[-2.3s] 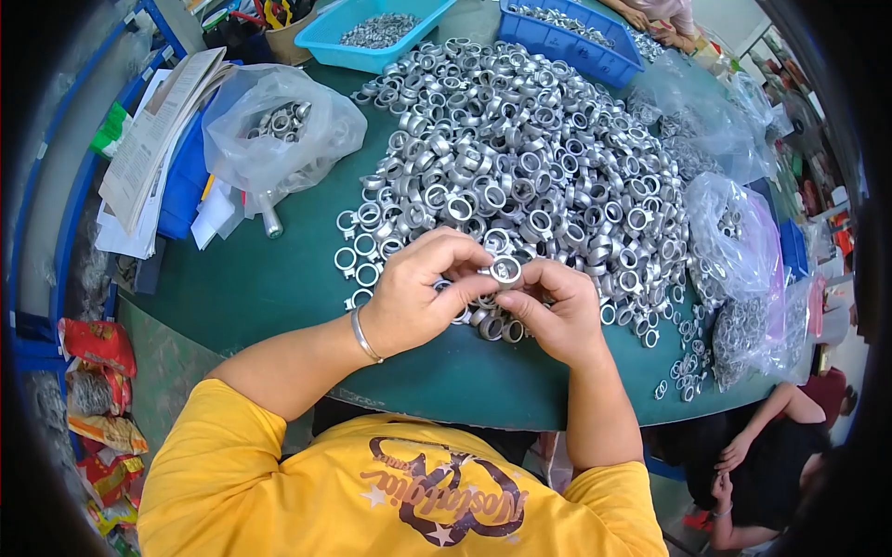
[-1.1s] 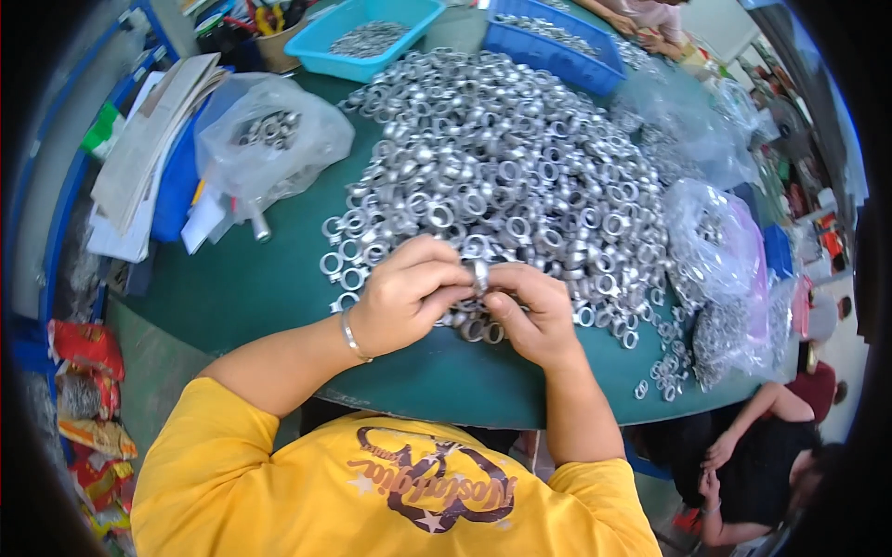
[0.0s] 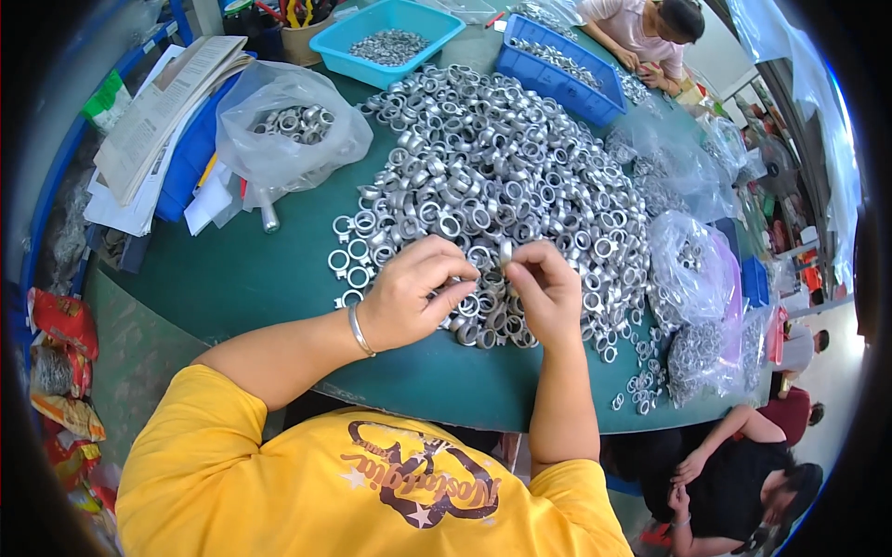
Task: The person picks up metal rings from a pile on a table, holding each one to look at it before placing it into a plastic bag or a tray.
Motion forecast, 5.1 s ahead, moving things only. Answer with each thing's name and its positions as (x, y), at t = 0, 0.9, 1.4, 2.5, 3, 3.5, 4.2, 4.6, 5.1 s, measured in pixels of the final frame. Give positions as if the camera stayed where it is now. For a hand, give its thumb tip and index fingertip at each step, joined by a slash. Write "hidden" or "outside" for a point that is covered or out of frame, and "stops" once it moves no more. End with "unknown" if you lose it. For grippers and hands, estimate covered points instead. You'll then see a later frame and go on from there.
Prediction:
silver metal ring: (506, 256) (482, 281) stops
right hand: (507, 268)/(510, 261) (480, 301)/(499, 287) (477, 295)/(496, 289) (495, 282)/(489, 273) (484, 287)/(491, 271) (481, 293)/(494, 277) stops

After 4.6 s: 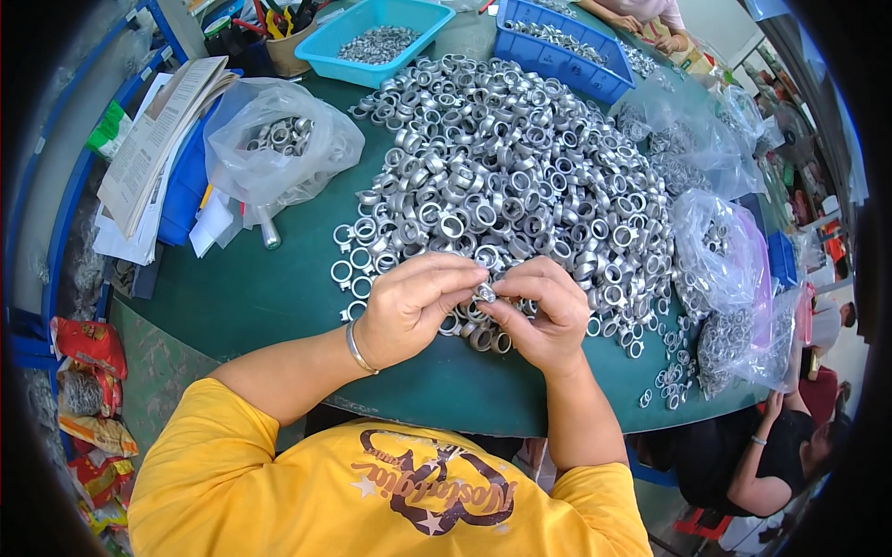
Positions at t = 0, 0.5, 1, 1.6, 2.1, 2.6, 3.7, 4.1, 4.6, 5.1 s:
left hand: (465, 290)/(482, 273) (463, 286)/(473, 272) (478, 309)/(473, 283) (481, 323)/(472, 295) (483, 322)/(468, 301) (484, 321)/(472, 304) (481, 306)/(476, 291) (477, 307)/(473, 294) (473, 304)/(470, 298) (472, 305)/(481, 288)
right hand: (486, 302)/(500, 286) (485, 301)/(501, 284) (491, 289)/(493, 272) (490, 290)/(482, 279) (490, 292)/(482, 284) (489, 290)/(483, 280) (495, 285)/(492, 273) (502, 287)/(496, 274) (724, 249)/(730, 234) (542, 256)/(559, 233)

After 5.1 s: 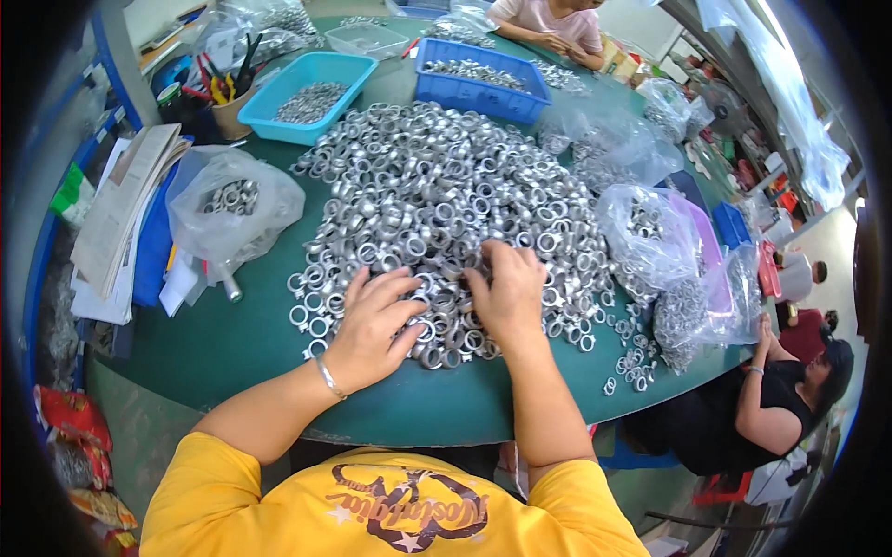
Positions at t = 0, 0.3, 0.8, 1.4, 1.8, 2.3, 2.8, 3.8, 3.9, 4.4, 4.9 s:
silver metal ring: hidden (445, 267) (418, 301) (420, 302) (418, 310) (572, 232) hidden hidden hidden hidden hidden
left hand: (415, 328)/(419, 311) (408, 317)/(412, 302) (404, 313)/(402, 305) (409, 321)/(405, 311) (408, 326)/(409, 316) (396, 306)/(401, 294) (397, 299)/(403, 295) (413, 370)/(407, 359) (409, 377)/(401, 366) (400, 374)/(395, 363) (405, 369)/(404, 360)
right hand: (473, 273)/(484, 250) (444, 284)/(465, 257) (423, 321)/(434, 283) (446, 292)/(438, 281) (441, 294)/(421, 291) (559, 250)/(576, 240) (493, 277)/(498, 270) (457, 350)/(460, 336) (455, 352)/(449, 335) (436, 385)/(440, 348) (437, 381)/(438, 348)

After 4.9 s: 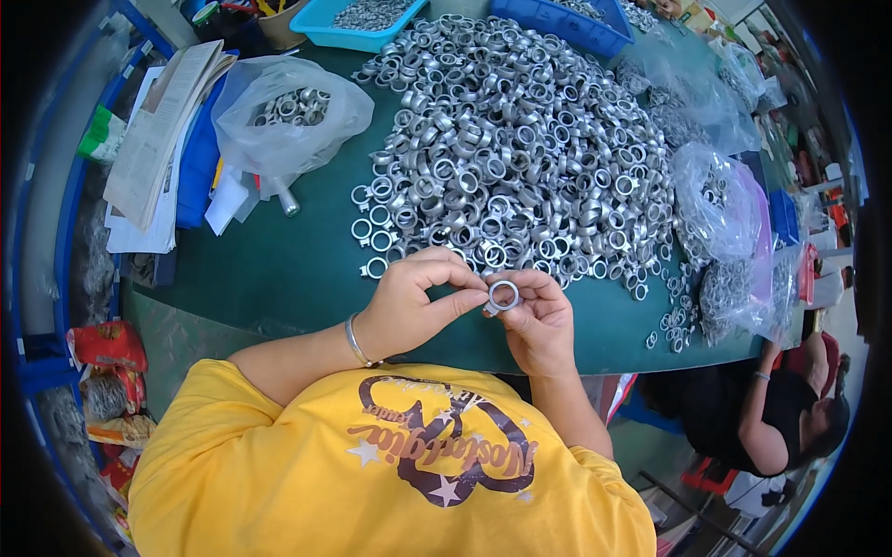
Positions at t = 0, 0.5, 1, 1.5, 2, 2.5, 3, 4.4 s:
silver metal ring: (503, 295) (462, 299) (454, 283) (450, 284) (449, 286) (450, 289) (452, 294) hidden
silver metal ring: hidden hidden hidden hidden (504, 282) (496, 288) (495, 294) (460, 289)
left hand: (479, 297)/(479, 287) (473, 276)/(487, 291) (480, 296)/(480, 295) (476, 295)/(476, 290) (479, 295)/(478, 290) (485, 302)/(484, 294) (481, 310)/(481, 300) (454, 269)/(479, 274)
right hand: (508, 312)/(513, 279) (512, 282)/(515, 265) (524, 257)/(531, 242) (521, 254)/(525, 249) (500, 277)/(497, 268) (495, 287)/(495, 275) (506, 287)/(489, 270) (495, 268)/(506, 254)

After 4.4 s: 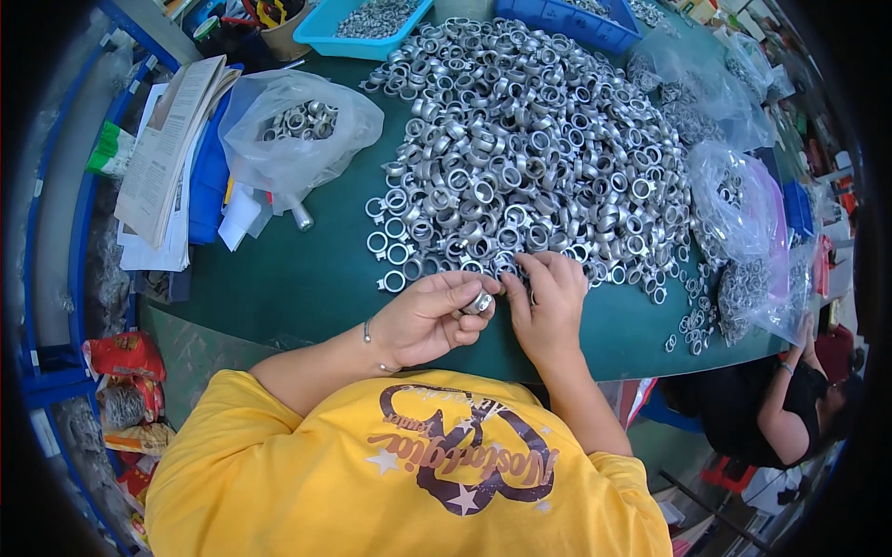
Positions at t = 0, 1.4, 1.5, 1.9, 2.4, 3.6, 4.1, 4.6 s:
silver metal ring: hidden (501, 302) (504, 302) (512, 308) (474, 315) hidden hidden hidden
left hand: (471, 282)/(496, 286) (493, 322)/(489, 306) (495, 321)/(491, 308) (490, 321)/(490, 305) (474, 282)/(491, 296) (491, 317)/(495, 309) (490, 323)/(494, 314) (487, 304)/(494, 293)
right hand: (512, 277)/(522, 263) (512, 296)/(513, 285) (520, 297)/(516, 286) (520, 318)/(519, 292) (494, 314)/(502, 305) (531, 285)/(516, 277) (521, 300)/(508, 287) (507, 316)/(509, 306)

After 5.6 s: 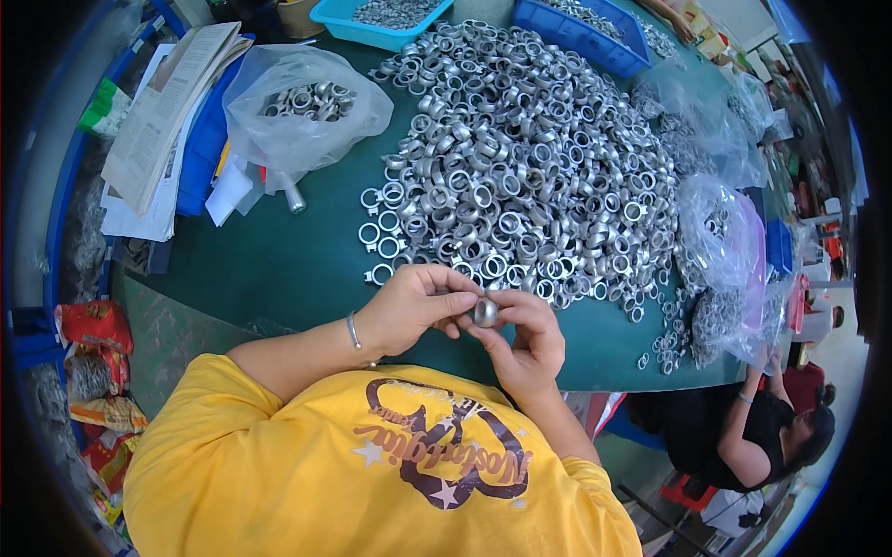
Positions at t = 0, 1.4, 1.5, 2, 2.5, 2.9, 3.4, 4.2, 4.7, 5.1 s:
silver metal ring: hidden (481, 280) (483, 286) (508, 293) (380, 185) hidden hidden hidden hidden hidden
silver metal ring: hidden hidden hidden hidden hidden hidden (483, 261) (489, 286) (503, 306) (486, 302)
left hand: (472, 295)/(481, 293) (468, 295)/(471, 286) (470, 299)/(472, 289) (472, 298)/(473, 295) (382, 141)/(393, 147) (349, 110)/(347, 95) (464, 268)/(469, 256) (477, 297)/(479, 289) (481, 303)/(483, 290) (471, 275)/(486, 289)
right hand: (478, 327)/(504, 310) (492, 290)/(493, 278) (505, 284)/(502, 266) (509, 314)/(523, 282) (527, 290)/(528, 278) (495, 267)/(507, 267) (492, 265)/(498, 266) (488, 302)/(497, 264) (505, 298)/(506, 281) (502, 292)/(503, 282)

